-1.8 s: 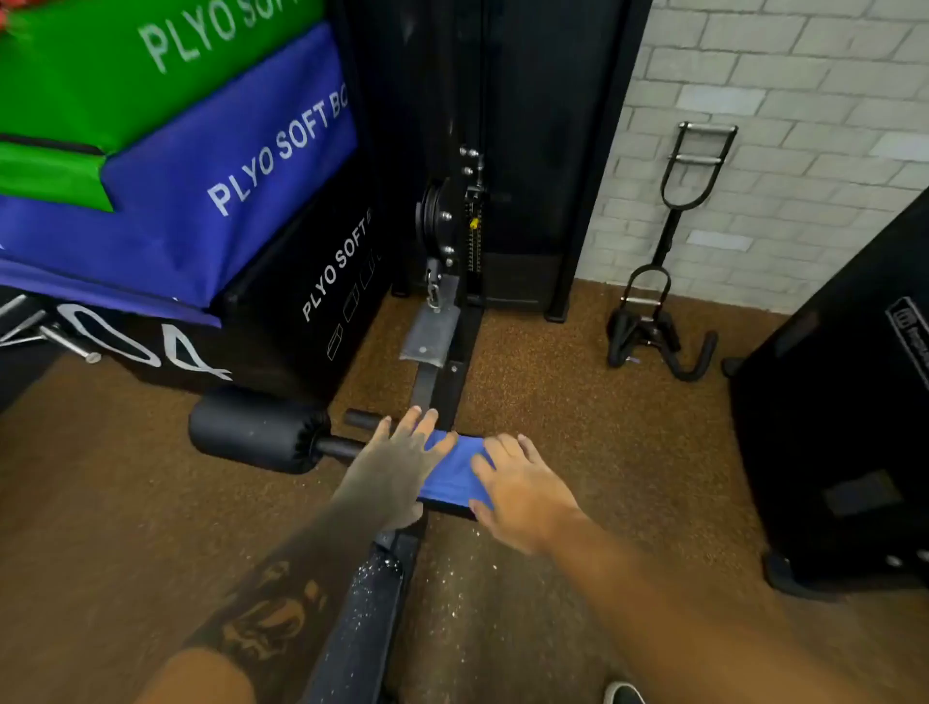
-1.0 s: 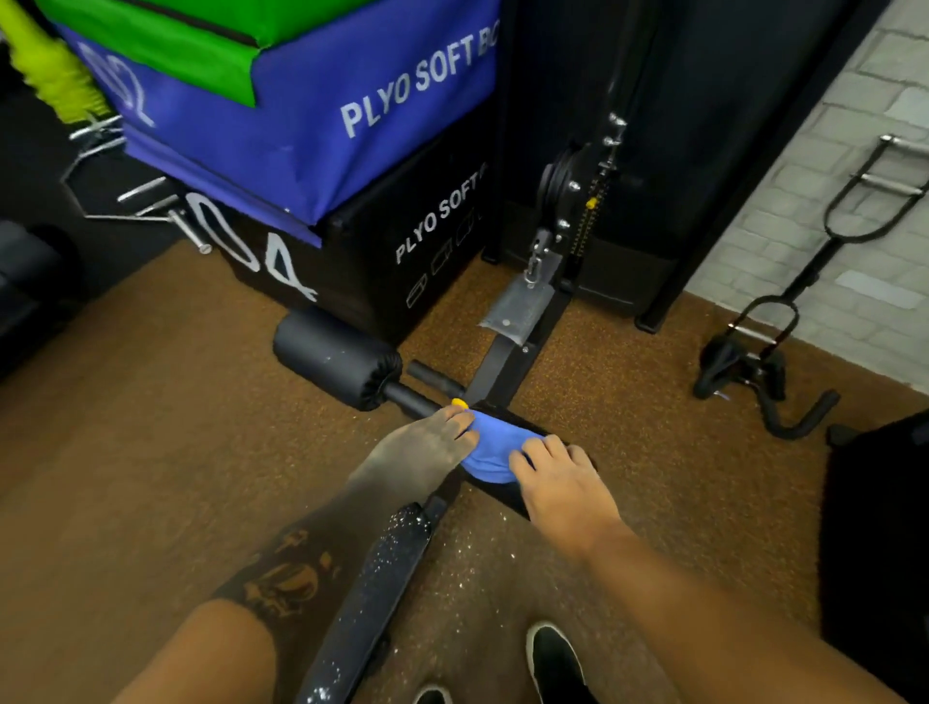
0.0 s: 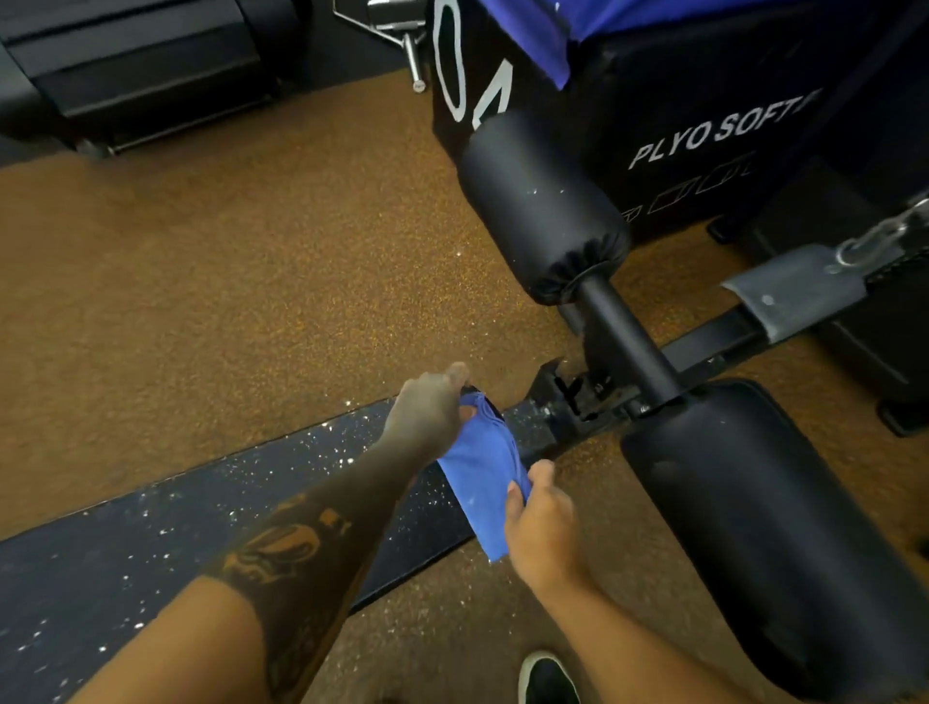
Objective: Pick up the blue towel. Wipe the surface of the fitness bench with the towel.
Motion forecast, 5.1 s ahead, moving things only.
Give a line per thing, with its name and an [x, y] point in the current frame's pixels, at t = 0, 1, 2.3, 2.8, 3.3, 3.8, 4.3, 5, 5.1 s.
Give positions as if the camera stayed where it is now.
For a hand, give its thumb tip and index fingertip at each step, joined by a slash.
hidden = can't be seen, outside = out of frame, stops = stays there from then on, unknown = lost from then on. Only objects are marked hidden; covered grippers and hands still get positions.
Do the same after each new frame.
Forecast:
blue towel: [482, 472] [467, 447] [437, 429] [444, 437] [442, 481] [442, 441] [441, 469] [467, 497] [472, 494]
left hand: [466, 411]/[461, 389] [434, 549]/[404, 487] [434, 556]/[395, 474] [435, 558]/[389, 468] [435, 558]/[387, 472] [429, 560]/[381, 474] [424, 561]/[379, 476] [425, 568]/[378, 477] [425, 569]/[378, 477]
right hand: [511, 485]/[525, 485] [449, 466]/[449, 416] [419, 420]/[413, 377] [418, 440]/[413, 392] [421, 475]/[415, 421] [417, 423]/[423, 375] [428, 446]/[428, 396] [473, 492]/[488, 446] [477, 492]/[499, 447]

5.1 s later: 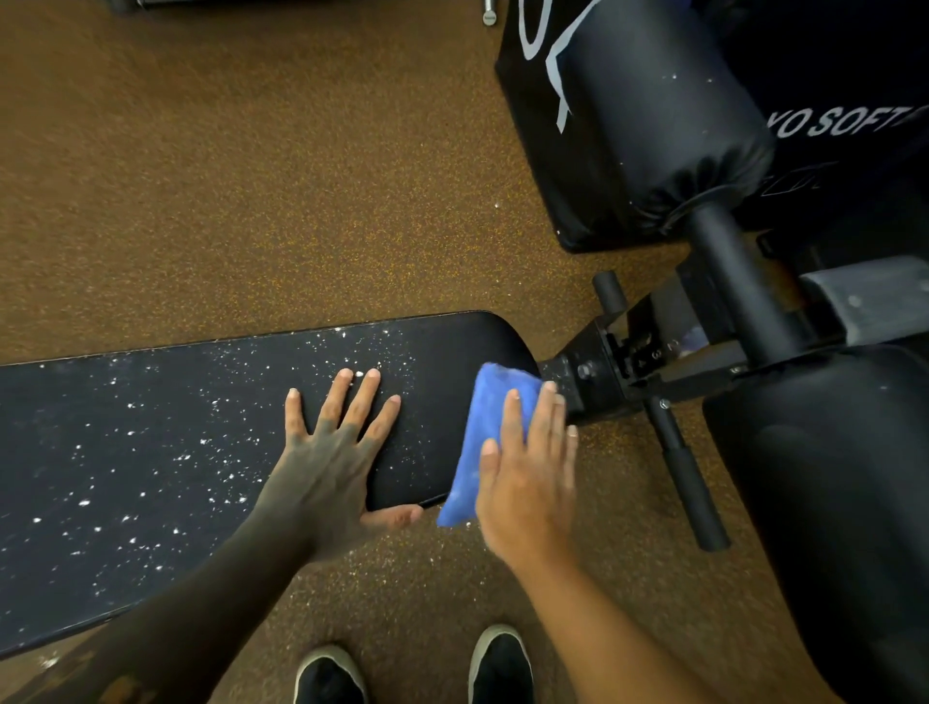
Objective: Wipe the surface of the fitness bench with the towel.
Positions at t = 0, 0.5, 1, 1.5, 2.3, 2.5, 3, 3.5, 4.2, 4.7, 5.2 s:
blue towel: [491, 440] [454, 432] [460, 388] [432, 375] [396, 377] [412, 363] [384, 366] [353, 373] [370, 374] [437, 430] [394, 461]
left hand: [425, 508]/[388, 401] [417, 512]/[372, 395] [389, 496]/[339, 384] [385, 498]/[341, 386] [367, 497]/[321, 384] [368, 499]/[319, 387] [357, 511]/[302, 390] [347, 518]/[292, 390] [323, 535]/[271, 396] stops
right hand: [498, 438]/[529, 396] [449, 420]/[461, 366] [440, 382]/[451, 330] [408, 370]/[414, 322] [381, 368]/[382, 322] [384, 356]/[391, 310] [370, 343]/[378, 305] [333, 363]/[335, 323] [325, 391]/[328, 335] [402, 447]/[413, 388] [373, 496]/[374, 432]

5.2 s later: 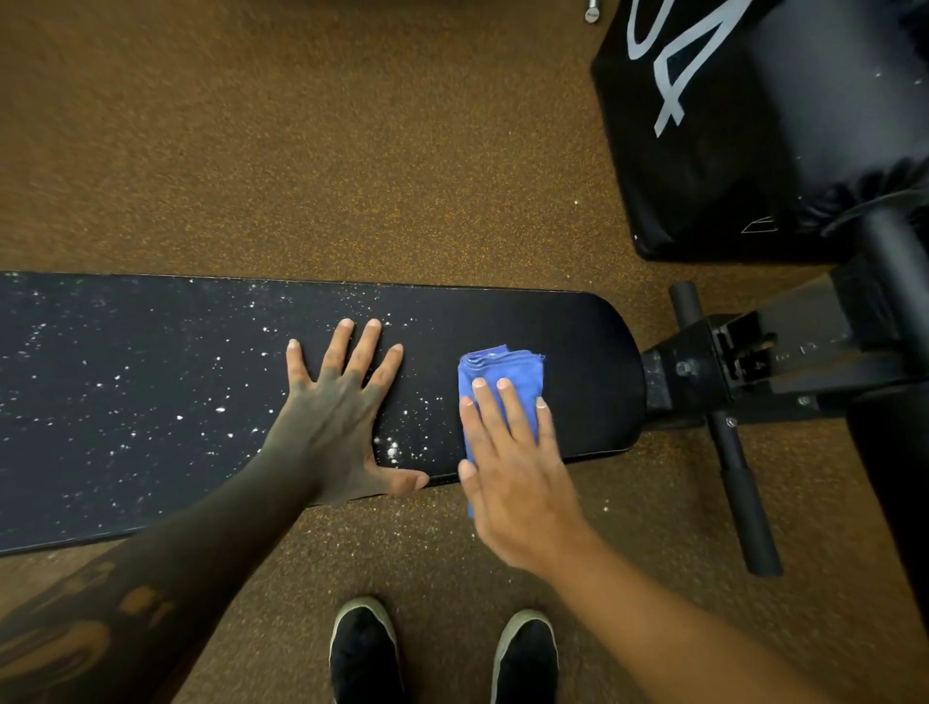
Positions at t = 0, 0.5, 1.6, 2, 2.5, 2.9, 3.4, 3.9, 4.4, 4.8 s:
blue towel: [501, 421] [517, 369] [411, 354] [405, 342] [372, 326] [380, 334] [442, 365] [466, 428] [407, 452] [429, 450]
left hand: [431, 480]/[391, 344] [404, 489]/[364, 344] [379, 490]/[335, 342] [381, 490]/[325, 337] [380, 488]/[321, 337] [379, 489]/[320, 338] [376, 490]/[334, 349] [356, 497]/[339, 353] [323, 504]/[317, 358] [313, 507]/[305, 351]
right hand: [479, 449]/[482, 391] [492, 359]/[523, 312] [388, 357]/[387, 303] [377, 337]/[374, 284] [338, 322]/[337, 269] [347, 332]/[347, 277] [402, 352]/[406, 301] [439, 416]/[461, 365] [398, 450]/[415, 396] [410, 431]/[437, 383]

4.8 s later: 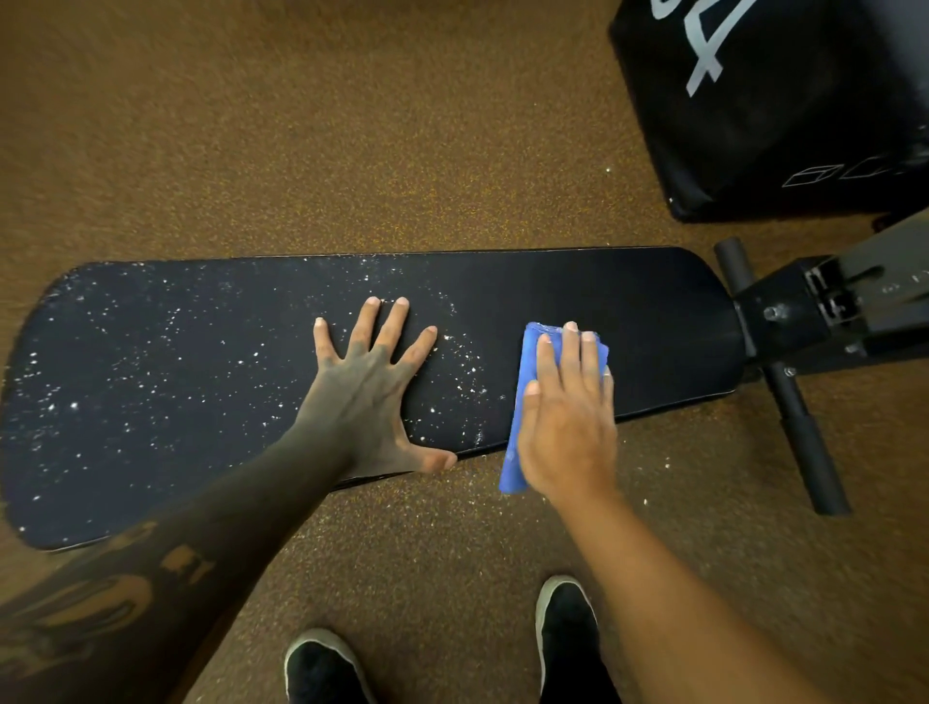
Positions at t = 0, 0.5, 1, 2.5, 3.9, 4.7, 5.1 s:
blue towel: [552, 404] [496, 406] [508, 390] [437, 321] [410, 306] [462, 380] [450, 398]
left hand: [459, 460]/[425, 318] [452, 458]/[412, 321] [437, 458]/[394, 322] [408, 459]/[356, 322] [393, 464]/[332, 322] [358, 483]/[320, 331] [355, 483]/[319, 331]
right hand: [535, 385]/[548, 341] [478, 401]/[479, 346] [490, 360]/[499, 310] [416, 306]/[419, 255] [394, 290]/[393, 240] [430, 381]/[445, 327] [413, 434]/[431, 376]

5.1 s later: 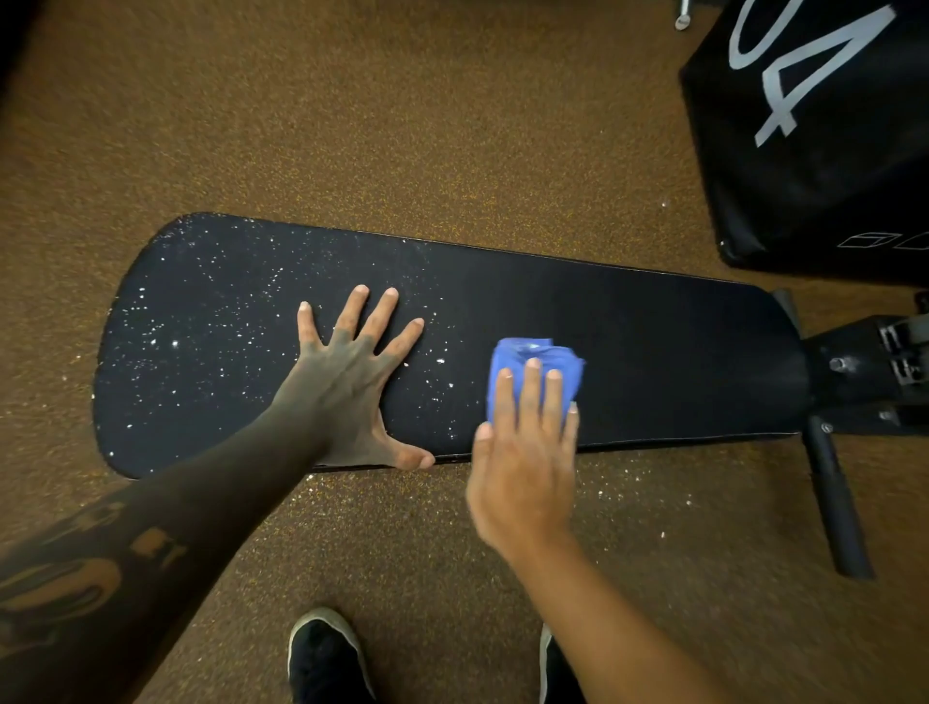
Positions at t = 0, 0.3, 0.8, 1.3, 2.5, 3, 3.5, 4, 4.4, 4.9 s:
blue towel: [533, 395] [533, 397] [472, 406] [472, 351] [421, 332] [435, 297] [420, 353] [417, 400] [427, 385] [382, 402]
left hand: [436, 461]/[414, 311] [426, 464]/[406, 309] [416, 465]/[385, 309] [405, 466]/[366, 308] [403, 465]/[358, 306] [395, 468]/[354, 307] [383, 471]/[344, 307] [365, 470]/[329, 303] [345, 472]/[308, 308] [344, 473]/[299, 314]
right hand: [493, 423]/[514, 371] [476, 428]/[494, 377] [450, 394]/[458, 339] [438, 340]/[451, 288] [397, 310]/[397, 262] [413, 271]/[420, 229] [398, 356]/[397, 303] [405, 382]/[412, 331] [407, 378]/[416, 324] [368, 385]/[365, 331]

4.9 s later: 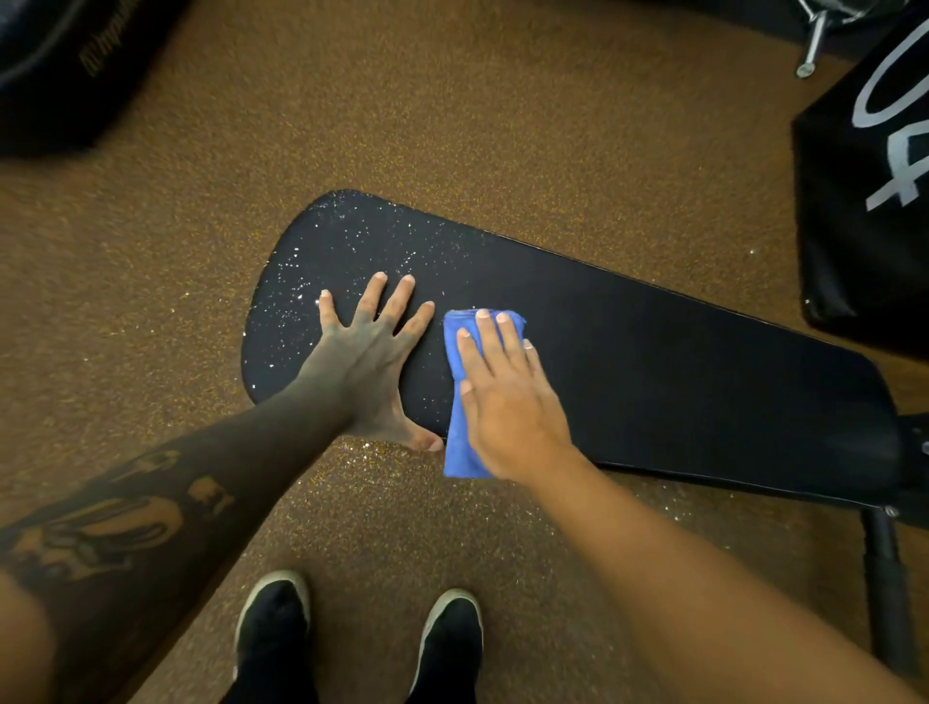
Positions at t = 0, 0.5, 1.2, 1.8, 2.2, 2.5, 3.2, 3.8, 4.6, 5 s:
blue towel: [483, 390] [484, 339] [489, 308] [484, 280] [462, 276] [441, 304] [416, 275] [397, 251] [372, 241] [357, 244]
left hand: [446, 447]/[426, 296] [414, 443]/[414, 293] [413, 439]/[404, 289] [413, 440]/[403, 288] [416, 395]/[395, 273] [365, 293]/[339, 235] [360, 293]/[338, 236] [361, 293]/[339, 235] [315, 265]/[279, 232] [313, 266]/[279, 235]
right hand: [476, 373]/[479, 323] [472, 318]/[490, 274] [468, 287]/[482, 244] [458, 257]/[470, 216] [445, 255]/[451, 215] [423, 295]/[430, 250] [395, 276]/[402, 234] [377, 235]/[379, 196] [347, 223]/[351, 182] [328, 238]/[320, 196]

